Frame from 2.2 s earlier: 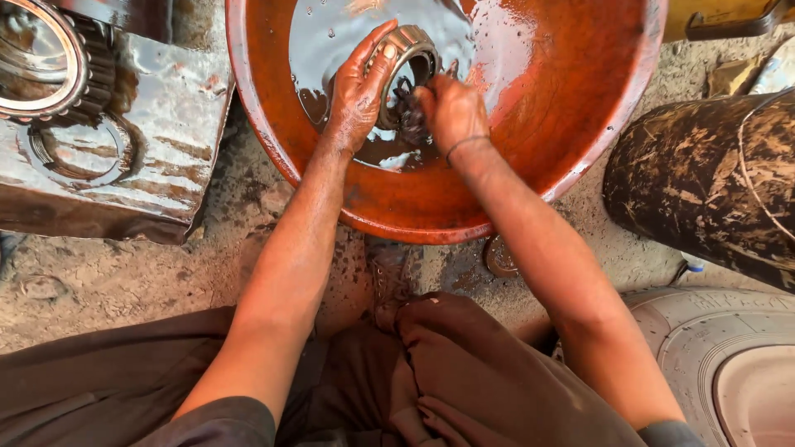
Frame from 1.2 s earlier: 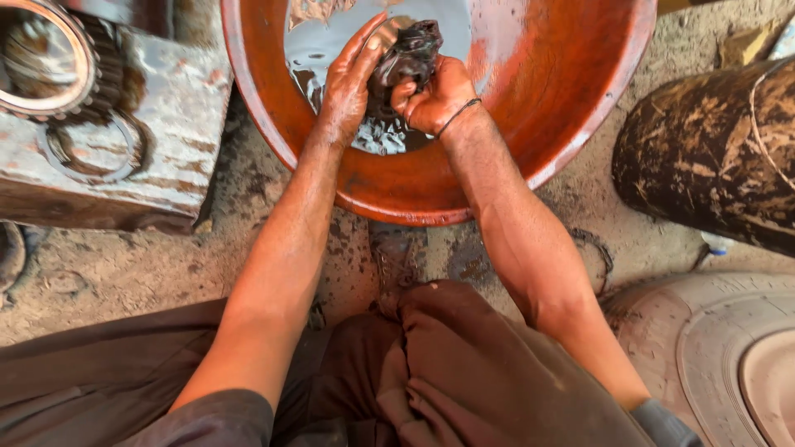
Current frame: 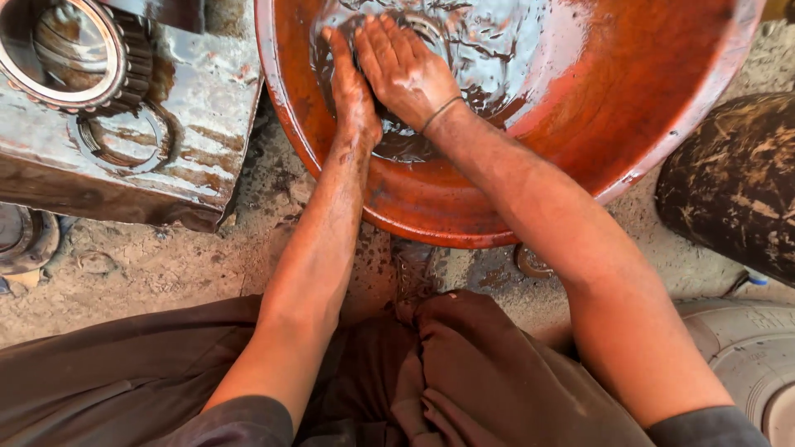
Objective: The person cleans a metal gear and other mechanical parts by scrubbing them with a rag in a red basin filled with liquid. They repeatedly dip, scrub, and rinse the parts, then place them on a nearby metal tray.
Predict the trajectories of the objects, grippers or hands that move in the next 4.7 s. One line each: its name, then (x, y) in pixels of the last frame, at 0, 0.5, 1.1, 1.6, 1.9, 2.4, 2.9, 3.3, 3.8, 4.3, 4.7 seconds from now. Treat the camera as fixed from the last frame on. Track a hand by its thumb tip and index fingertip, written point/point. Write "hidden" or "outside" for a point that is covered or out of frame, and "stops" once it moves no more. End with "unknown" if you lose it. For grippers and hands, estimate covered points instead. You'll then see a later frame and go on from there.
tapered roller bearing (gear-like metal ring): (404, 56) (407, 65) (414, 77) (404, 88) (405, 89) (402, 93) (410, 95) (402, 102) (403, 93) (422, 92) (419, 81)
dark oily rag: (366, 35) (419, 95) (445, 64) (462, 34) (468, 31) (417, 24) (407, 32) (407, 30) (454, 83) (421, 128) (456, 32)
left hand: (325, 41)/(354, 25) (354, 37)/(374, 29) (398, 99)/(376, 4) (367, 39)/(371, 48) (357, 43)/(380, 47) (364, 41)/(385, 44) (370, 45)/(387, 39) (372, 48)/(391, 39) (361, 57)/(368, 41) (400, 77)/(410, 46) (385, 55)/(421, 67)
right hand: (378, 61)/(365, 29) (419, 95)/(428, 106) (425, 86)/(453, 39) (456, 72)/(467, 20) (460, 71)/(461, 49) (405, 59)/(395, 44) (422, 61)/(387, 56) (420, 60)/(395, 60) (444, 117)/(443, 87) (427, 98)/(422, 74) (464, 45)/(475, 12)

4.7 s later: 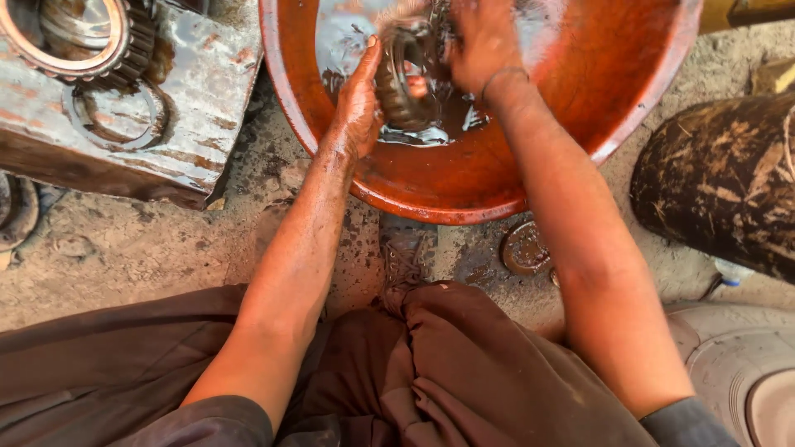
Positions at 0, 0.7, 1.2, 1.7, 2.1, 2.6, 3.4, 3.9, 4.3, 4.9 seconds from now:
tapered roller bearing (gear-like metal ring): (407, 75) (415, 67) (406, 72) (407, 72) (452, 43) (451, 42) (444, 73) (498, 27) (517, 30) (511, 116)
dark oily rag: (445, 31) (459, 31) (441, 36) (427, 35) (460, 82) (436, 74) (401, 21) (483, 44) (453, 16) (465, 108)
left hand: (373, 46)/(410, 62) (435, 107)/(411, 76) (437, 123)/(429, 102) (432, 122)/(427, 94) (468, 97)/(453, 67) (455, 97)/(446, 69) (461, 97)/(453, 105) (508, 80)/(494, 43) (507, 96)/(503, 59) (482, 184)/(505, 156)
right hand: (453, 44)/(463, 13) (456, 58)/(441, 31) (428, 36)/(435, 29) (433, 35)/(440, 23) (502, 33)/(457, 22) (437, 61)/(425, 66) (430, 56)/(451, 32) (463, 54)/(449, 58) (446, 80)/(419, 83) (543, 91)/(532, 73)

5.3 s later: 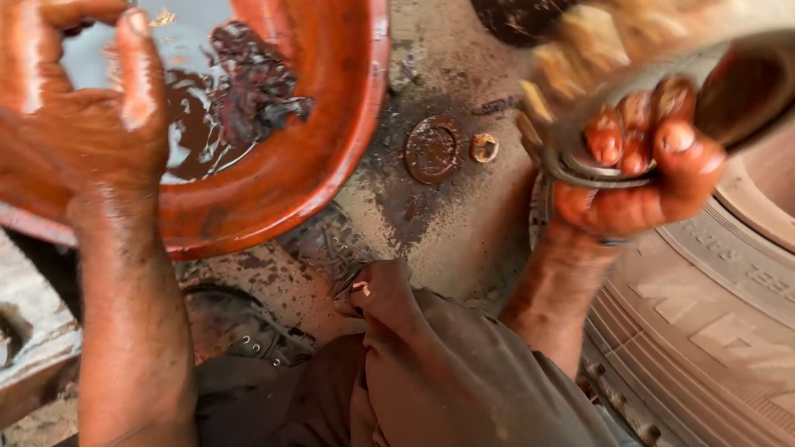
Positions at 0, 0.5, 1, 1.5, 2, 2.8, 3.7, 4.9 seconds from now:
tapered roller bearing (gear-like metal ring): (665, 81) (515, 163) (502, 162) (440, 158) (468, 154) (215, 120) (50, 137) (119, 138)
dark oily rag: (255, 84) (255, 84) (255, 84) (255, 84) (255, 84) (255, 84) (212, 94) (139, 101)
left hand: (142, 65)/(135, 49) (213, 58)/(212, 57) (209, 51)/(195, 49) (225, 51)/(210, 60) (254, 67)/(240, 68) (112, 142)/(212, 93) outside/(36, 98) outside/(73, 72)
right hand: (651, 148)/(646, 143) (516, 184)/(521, 175) (547, 170)/(524, 165) (411, 188)/(431, 173) (454, 178)/(453, 178) (258, 92)/(200, 87) (202, 91)/(192, 90) (82, 162)/outside

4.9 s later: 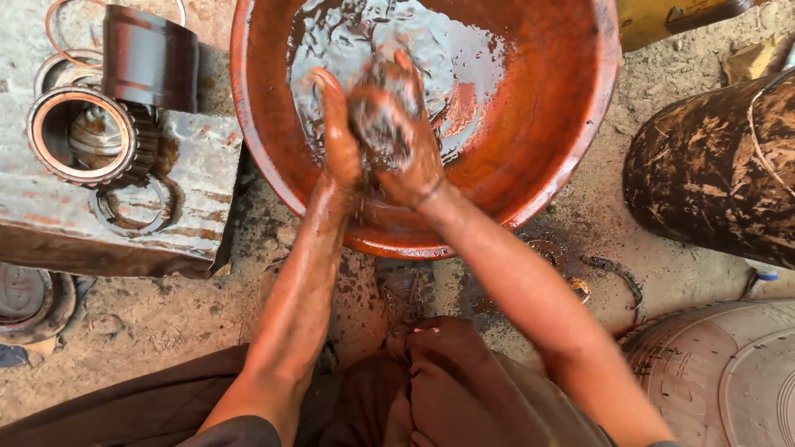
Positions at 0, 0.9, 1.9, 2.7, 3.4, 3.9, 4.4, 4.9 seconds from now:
dark oily rag: (388, 106) (425, 109) (409, 94) (440, 104) (443, 102) (417, 98) (399, 134) (411, 111)
left hand: (320, 80)/(378, 72) (298, 93)/(352, 96) (328, 95)/(341, 99) (332, 95)/(345, 98) (337, 92)/(345, 95) (337, 93)/(347, 94) (342, 96)/(351, 91) (365, 101)/(352, 85)
right hand: (359, 128)/(356, 88) (418, 130)/(431, 98) (394, 113)/(390, 92) (388, 114)/(390, 108) (378, 98)/(382, 86) (354, 126)/(362, 114) (407, 126)/(418, 112) (406, 154)/(389, 123)

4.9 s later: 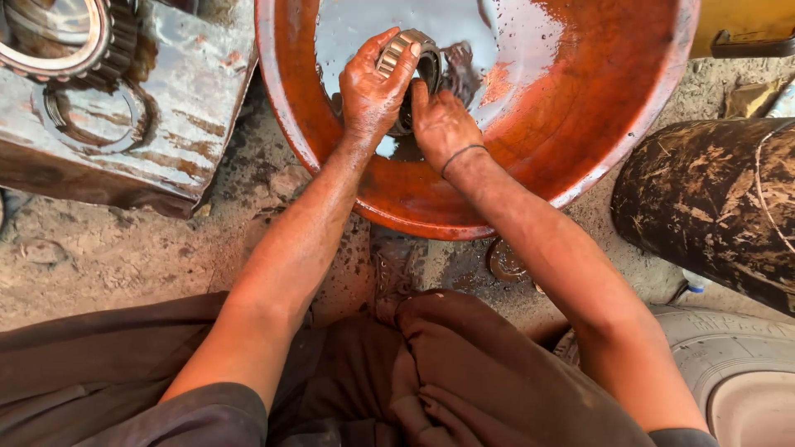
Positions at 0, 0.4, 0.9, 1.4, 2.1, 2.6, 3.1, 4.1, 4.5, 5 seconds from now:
tapered roller bearing (gear-like metal ring): (410, 77) (426, 86) (398, 80) (405, 82) (479, 94) (559, 42) (485, 41) outside outside outside
dark oily rag: (450, 75) (410, 111) (445, 70) (457, 54) (450, 85) (442, 117) (437, 128) (437, 128) (437, 128) (422, 133)
left hand: (413, 52)/(397, 30) (400, 46)/(413, 43) (352, 38)/(367, 37) (355, 37)/(365, 80) (440, 51)/(422, 83) (400, 63)/(444, 58) (447, 107)/(437, 58) (366, 54)/(344, 7) (100, 29)/(23, 5) (419, 53)/(391, 19)
right hand: (433, 121)/(423, 83) (420, 112)/(414, 99) (469, 77)/(477, 45) (452, 99)/(453, 52) (442, 115)/(441, 75) (461, 89)/(433, 97) (443, 127)/(486, 45) (533, 126)/(531, 99) (535, 102)/(533, 82) (410, 150)/(410, 115)

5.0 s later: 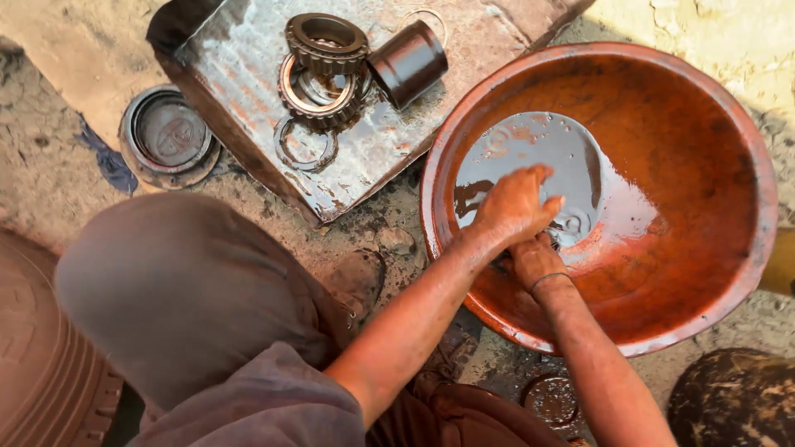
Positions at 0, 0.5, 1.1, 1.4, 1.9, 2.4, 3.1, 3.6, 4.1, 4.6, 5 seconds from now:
dark oily rag: (515, 255) (611, 216) stops
handful of small metal bolts: hidden hidden hidden hidden hidden (566, 226) (534, 202) (536, 197) (509, 190) (484, 197) (485, 200)
left hand: (557, 201)/(545, 174) (525, 249)/(522, 215) (509, 233)/(497, 222) (491, 206)/(476, 189) (507, 215)/(508, 211) (513, 212)/(518, 207) (539, 188)/(547, 193) (529, 174)/(537, 187) (502, 168)/(518, 174) (478, 172)/(492, 179) (481, 178)/(492, 180)
right hand: (500, 262)/(510, 239) (643, 266)/(642, 243) (520, 193)/(547, 150) (506, 228)/(507, 190) (524, 256)/(515, 240) (567, 234)/(561, 230) (557, 198)/(551, 195) (536, 199)/(539, 194) (559, 163)/(559, 153) (498, 194)/(502, 171) (526, 258)/(518, 245)

